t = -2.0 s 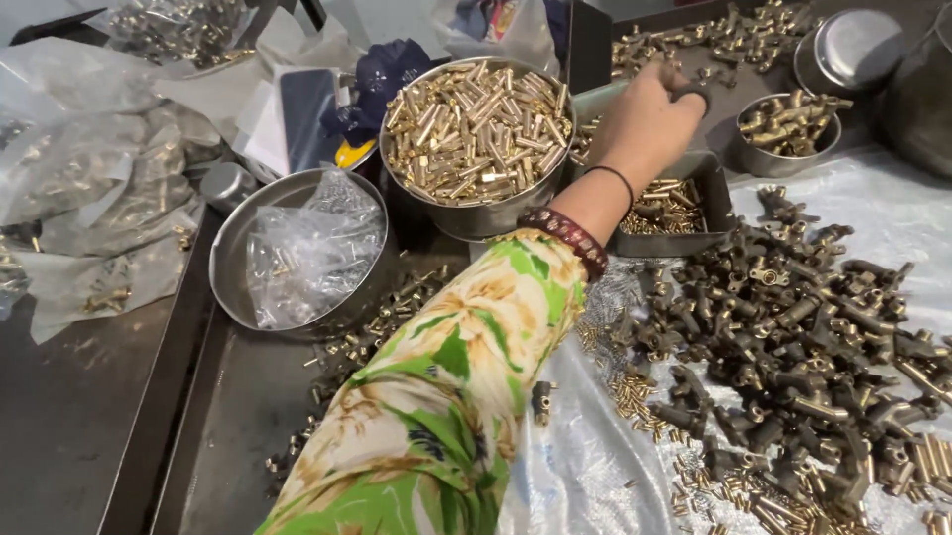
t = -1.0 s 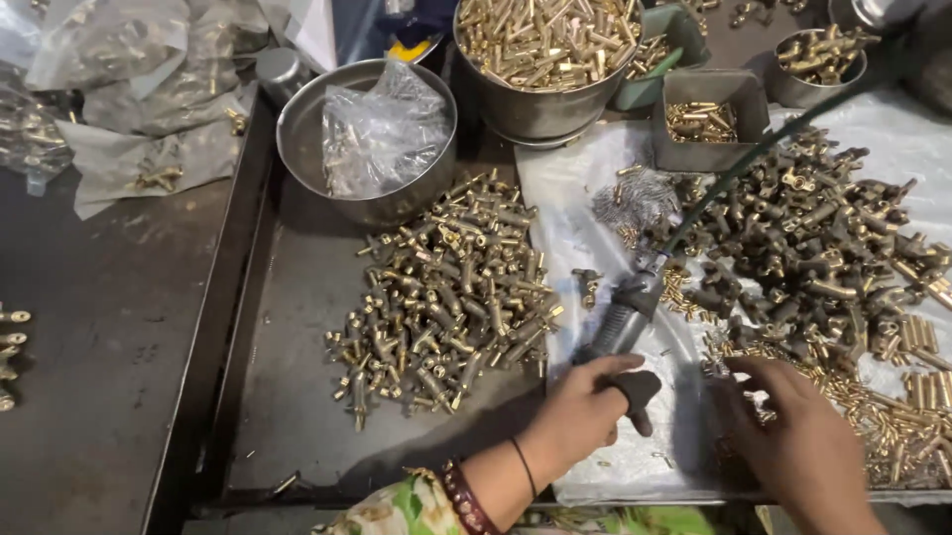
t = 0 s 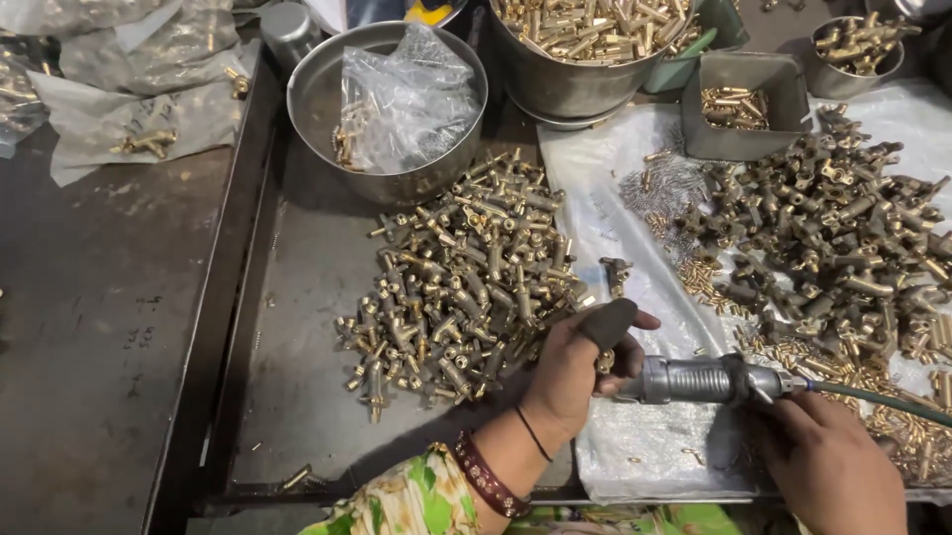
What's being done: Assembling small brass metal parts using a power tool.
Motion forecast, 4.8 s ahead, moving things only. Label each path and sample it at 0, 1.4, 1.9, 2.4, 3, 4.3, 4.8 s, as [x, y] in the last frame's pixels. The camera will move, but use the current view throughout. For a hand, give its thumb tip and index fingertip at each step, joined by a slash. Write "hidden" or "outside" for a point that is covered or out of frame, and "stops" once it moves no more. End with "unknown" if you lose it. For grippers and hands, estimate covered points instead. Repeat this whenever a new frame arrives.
grey electric screwdriver: [699, 382] [668, 430] [668, 430] [668, 430] [668, 430] [676, 413] [783, 451]
brass valve body: [607, 360] [588, 367] [583, 368] [584, 368] [594, 363] hidden outside
left hand: [619, 307]/[652, 329] [598, 314]/[633, 325] [596, 315]/[628, 326] [595, 312]/[627, 326] [593, 317]/[622, 317] [603, 441]/[603, 405] outside/[691, 443]
right hand: [766, 438]/[770, 408] [678, 360]/[676, 339] [669, 359]/[662, 336] [700, 349]/[695, 327] [664, 358]/[662, 340] [699, 444]/[682, 396] [788, 479]/[728, 365]

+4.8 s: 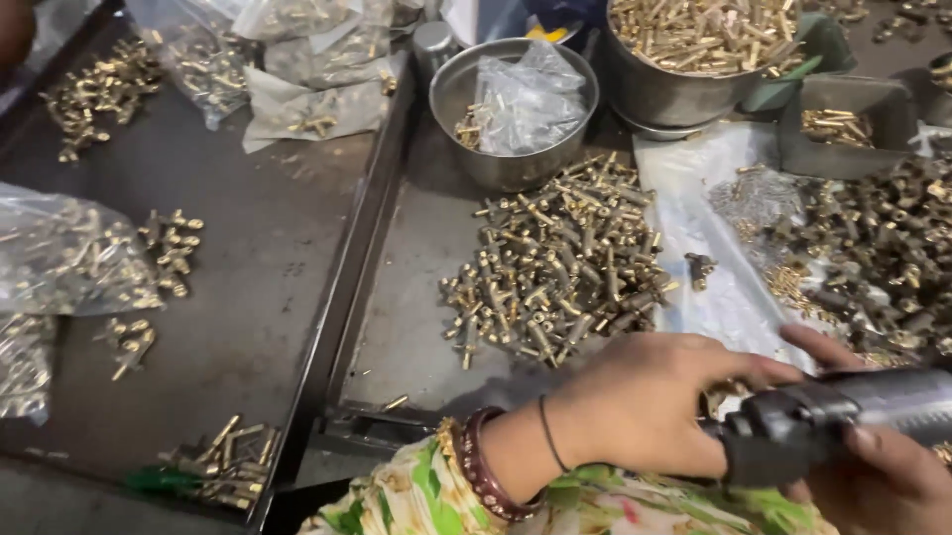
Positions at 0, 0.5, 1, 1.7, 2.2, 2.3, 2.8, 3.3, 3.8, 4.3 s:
grey electric screwdriver: [855, 416] [775, 508] [772, 516] [779, 502] [752, 523] [746, 524] [789, 483] [772, 488] [747, 515] [711, 524]
brass valve body: [724, 398] [568, 402] [570, 413] [342, 266] [202, 241] stops
left hand: [753, 448]/[759, 378] [579, 333]/[606, 378] [589, 346]/[617, 382] [344, 256]/[386, 223] [426, 338]/[436, 292] [424, 339]/[433, 292] [580, 337]/[598, 346] [586, 332]/[614, 363] [593, 341]/[619, 379] [589, 362]/[615, 383]
right hand: [859, 436]/[802, 338] [791, 490]/[739, 466] [787, 499]/[723, 467] [775, 483]/[733, 460] [762, 525]/[721, 479] [746, 528]/[715, 473] [727, 505]/[760, 431] [716, 500]/[745, 441] [784, 516]/[733, 488] outside/[702, 514]

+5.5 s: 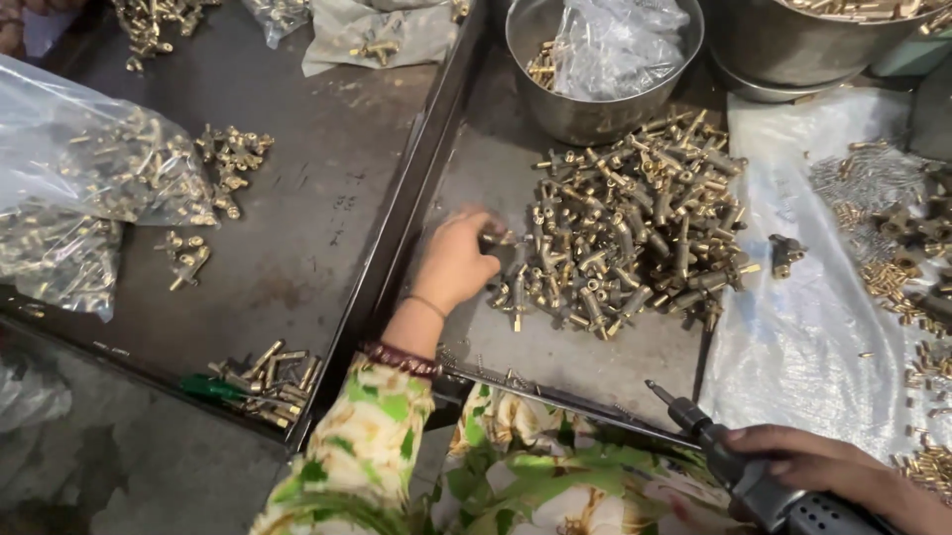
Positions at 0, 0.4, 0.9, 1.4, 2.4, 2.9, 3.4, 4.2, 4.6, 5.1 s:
grey electric screwdriver: [788, 502] [858, 479] [854, 489] [881, 458] [852, 468] [849, 462] [867, 456] [864, 452] [865, 469] [866, 480]
brass valve body: [498, 239] [633, 349] [638, 344] [650, 358] [300, 180] stops
brass valve body: hidden hidden [519, 291] [519, 291] [515, 305] [620, 298] [653, 342] [622, 354] [652, 353] [651, 342]
left hand: [490, 254]/[499, 228] [646, 312]/[654, 342] [637, 289]/[672, 349] [645, 313]/[680, 325] [489, 320]/[526, 288] [596, 312]/[611, 277] [632, 325]/[655, 308] [633, 331]/[642, 327] [669, 312]/[683, 352] [648, 289]/[678, 334]
right hand: [822, 502]/[777, 472] [792, 493]/[845, 429] [790, 496]/[832, 433] [834, 488]/[862, 407] [794, 486]/[839, 411] [785, 472]/[819, 410] [801, 470]/[843, 405] [799, 465]/[830, 405] [794, 480]/[832, 411] [796, 497]/[847, 424]

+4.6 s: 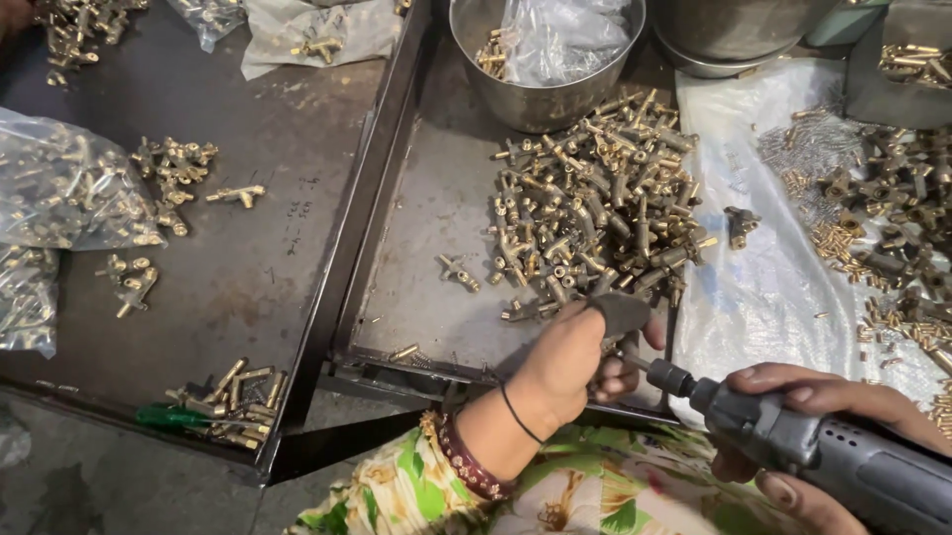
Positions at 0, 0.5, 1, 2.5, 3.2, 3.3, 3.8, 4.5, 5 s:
grey electric screwdriver: [826, 449] [827, 460] [825, 463] [821, 473] [836, 442] [829, 451] [862, 430] [832, 439] [857, 414]
brass valve body: [613, 349] [609, 339] [612, 357] [241, 114] stops
brass valve body: [458, 272] [458, 272] [458, 272] [602, 341] [612, 351] [612, 356] hidden hidden hidden
brass valve body: hidden hidden hidden hidden hidden hidden hidden [532, 276] [609, 319]
left hand: [633, 304]/[649, 343] [610, 283]/[641, 326] [605, 295]/[630, 329] [595, 283]/[628, 331] [603, 313]/[631, 323] [601, 312]/[630, 325] [511, 318]/[517, 263] [522, 288]/[533, 252] [609, 277]/[616, 294]
right hand: [760, 465]/[792, 393] [763, 481]/[807, 405] [757, 480]/[793, 408] [754, 486]/[787, 411] [776, 454]/[805, 385] [768, 466]/[795, 394] [801, 451]/[858, 379] [770, 456]/[799, 387] [793, 430]/[843, 355]

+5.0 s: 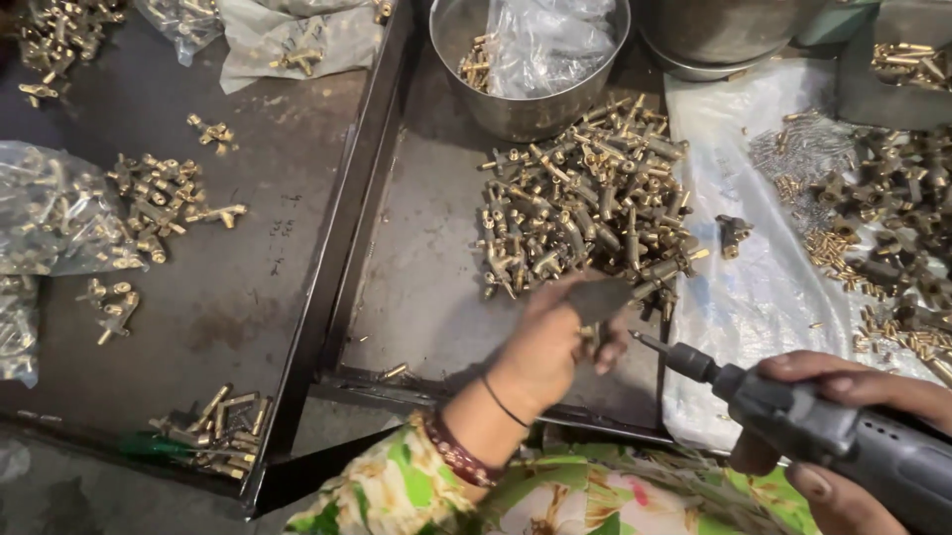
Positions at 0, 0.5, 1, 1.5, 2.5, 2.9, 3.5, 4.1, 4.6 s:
grey electric screwdriver: [848, 441] [855, 421] [792, 443] [778, 442] [861, 375] [854, 339] [821, 378] [853, 380] [819, 387]
brass valve body: [599, 336] [628, 318] [644, 309] [623, 317] hidden hidden hidden hidden hidden
brass valve body: hidden hidden hidden hidden [558, 209] [620, 279] [629, 277] [422, 228] [266, 192]
left hand: [599, 293]/[606, 311] [628, 262]/[651, 311] [657, 267]/[677, 298] [634, 257]/[656, 282] [553, 174]/[559, 165] [624, 228]/[643, 262] [627, 232]/[661, 258] [492, 217]/[496, 214] [587, 265]/[589, 210]
right hand: [784, 456]/[834, 380] [791, 442]/[822, 361] [819, 458]/[796, 438] [823, 447]/[789, 436] [869, 380]/[831, 334] [782, 367]/[799, 294] [831, 394]/[792, 343] [841, 393]/[813, 332] [836, 404]/[792, 353]

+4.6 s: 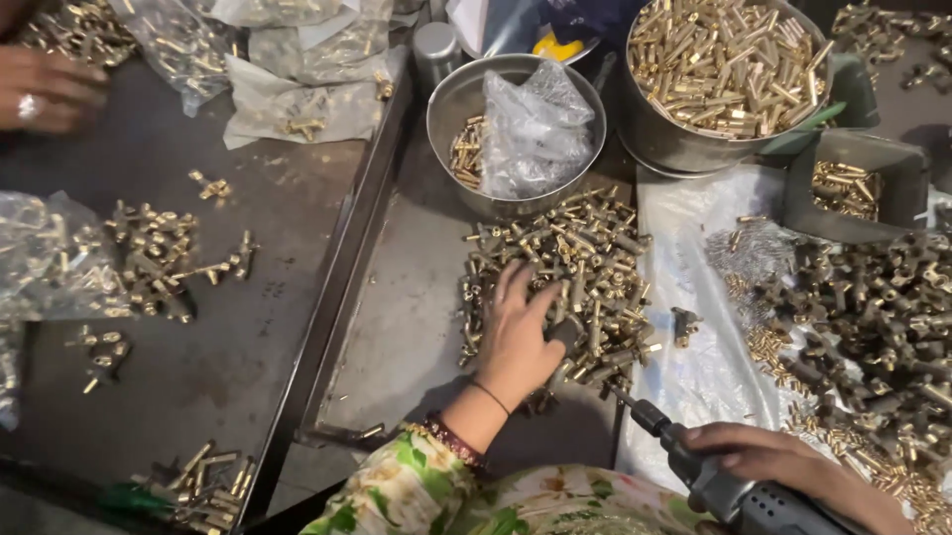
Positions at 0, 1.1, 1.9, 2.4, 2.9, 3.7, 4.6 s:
grey electric screwdriver: [744, 498] [774, 487] [795, 411] [804, 425] [746, 447] [780, 450] [771, 456]
brass valve body: hidden [595, 369] [579, 371] [601, 368] [266, 203] stops
brass valve body: hidden hidden hidden hidden hidden [505, 307] [579, 359]
left hand: [553, 339]/[557, 287] [593, 313]/[620, 372] [565, 319]/[605, 338] [574, 342]/[602, 344] [536, 338]/[545, 280] [509, 318]/[515, 294] [579, 308]/[608, 361]
right hand: [756, 514]/[724, 463] [722, 496]/[736, 442] [779, 422]/[749, 367] [775, 447]/[760, 378] [688, 467]/[702, 402] [717, 464]/[737, 400] [708, 470]/[736, 405]

